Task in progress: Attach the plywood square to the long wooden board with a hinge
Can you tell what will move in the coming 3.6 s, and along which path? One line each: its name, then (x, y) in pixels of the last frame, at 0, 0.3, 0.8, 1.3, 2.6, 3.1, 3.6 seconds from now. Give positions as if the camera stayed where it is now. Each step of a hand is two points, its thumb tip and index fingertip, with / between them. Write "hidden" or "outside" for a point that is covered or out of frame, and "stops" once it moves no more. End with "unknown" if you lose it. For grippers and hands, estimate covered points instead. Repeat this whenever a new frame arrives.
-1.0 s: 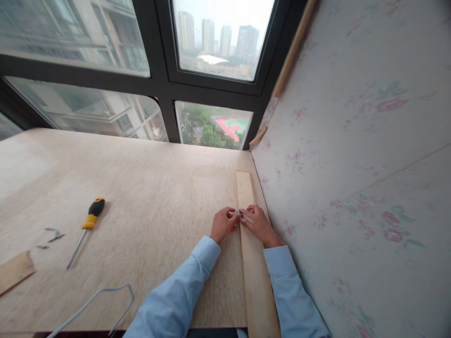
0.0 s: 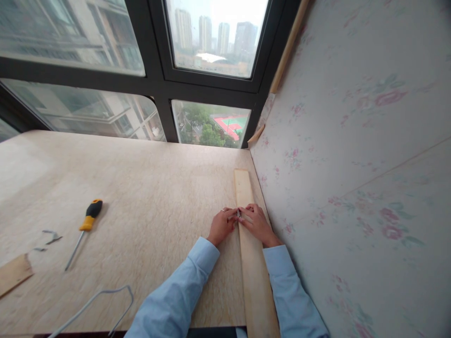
small metal screw: (55, 235) (55, 235) (55, 235) (55, 235) hidden (51, 244) (55, 232)
left hand: (234, 217)/(240, 211) (235, 218)/(240, 211) (236, 218)/(239, 211) (209, 228)/(212, 221) (149, 257)/(154, 254) (150, 256)/(154, 253) (152, 258)/(154, 261)
right hand: (240, 218)/(238, 209) (240, 218)/(238, 208) (241, 218)/(238, 208) (237, 227)/(234, 226) (55, 248)/(58, 246) (51, 246)/(57, 251) (43, 231)/(53, 234)

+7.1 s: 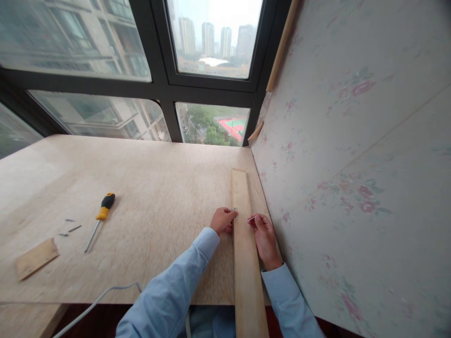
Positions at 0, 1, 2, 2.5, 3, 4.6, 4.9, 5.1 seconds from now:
small metal screw: (250, 219) (238, 206) (236, 207) (235, 208) (236, 208) hidden hidden hidden
right hand: (257, 216)/(253, 218) (240, 204)/(238, 204) (237, 208)/(234, 206) (238, 208)/(235, 208) (239, 207)/(236, 208) (94, 215)/(110, 211) (98, 216)/(106, 215) (106, 207)/(106, 211)

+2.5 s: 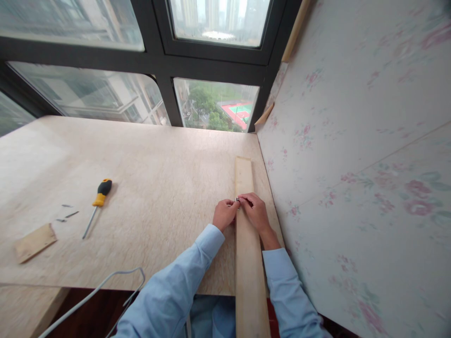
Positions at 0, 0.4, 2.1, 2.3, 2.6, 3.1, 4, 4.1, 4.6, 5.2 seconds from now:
small metal hinge: (237, 200) (238, 201) hidden hidden hidden (227, 210) (234, 206) stops
yellow and black screwdriver: (99, 201) (99, 201) (97, 206) (99, 205) (101, 201) (197, 180) (255, 189) stops
right hand: (241, 199)/(237, 199) (243, 197)/(240, 199) (89, 202)/(106, 198) (93, 202)/(102, 201) (100, 194)/(101, 198) (199, 176)/(201, 170) (257, 191)/(252, 186) (256, 191)/(252, 186) (256, 192)/(252, 187) (254, 187)/(260, 180)

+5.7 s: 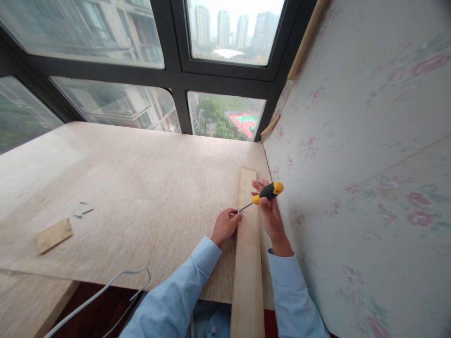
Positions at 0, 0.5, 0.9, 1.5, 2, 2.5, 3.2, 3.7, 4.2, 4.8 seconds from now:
right hand: (261, 198)/(260, 182) (255, 198)/(258, 191) (252, 199)/(260, 186) (252, 203)/(262, 184) (254, 202)/(261, 185) (254, 202)/(262, 183) (258, 203)/(256, 191) (256, 202)/(256, 191) (256, 201)/(260, 192) (248, 200)/(262, 197)

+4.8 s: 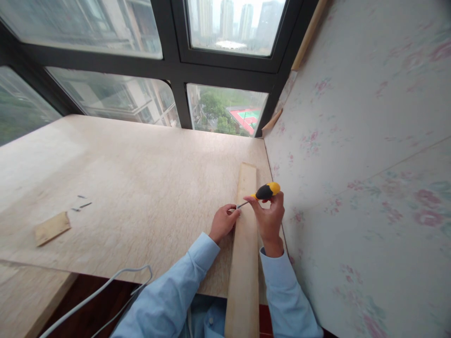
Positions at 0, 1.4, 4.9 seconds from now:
yellow and black screwdriver: (255, 197) (272, 198) (265, 211)
long dark screw: (85, 205) (85, 205) (213, 201)
right hand: (246, 196)/(261, 193) (274, 191)/(276, 189) (211, 199)/(214, 197)

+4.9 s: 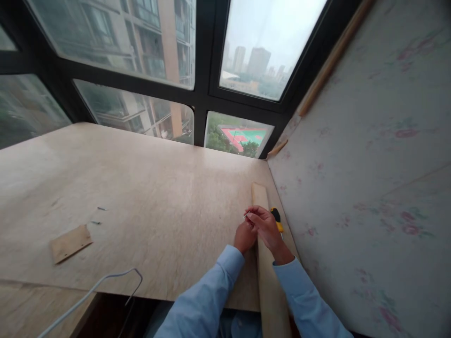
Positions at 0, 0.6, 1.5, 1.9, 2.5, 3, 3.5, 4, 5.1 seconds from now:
yellow and black screwdriver: (280, 227) (280, 227) (280, 227) (280, 227) (280, 227) (280, 226) (288, 221) (298, 224) (283, 220)
long dark screw: (246, 215) (261, 227) (260, 230) stops
right hand: (248, 213)/(247, 211) (265, 229)/(260, 226) (265, 230)/(260, 229) (266, 231)/(261, 228) (280, 229)/(275, 229) (278, 230)/(277, 231) (290, 220)/(281, 224) (302, 229)/(302, 217) (279, 221)/(286, 216)

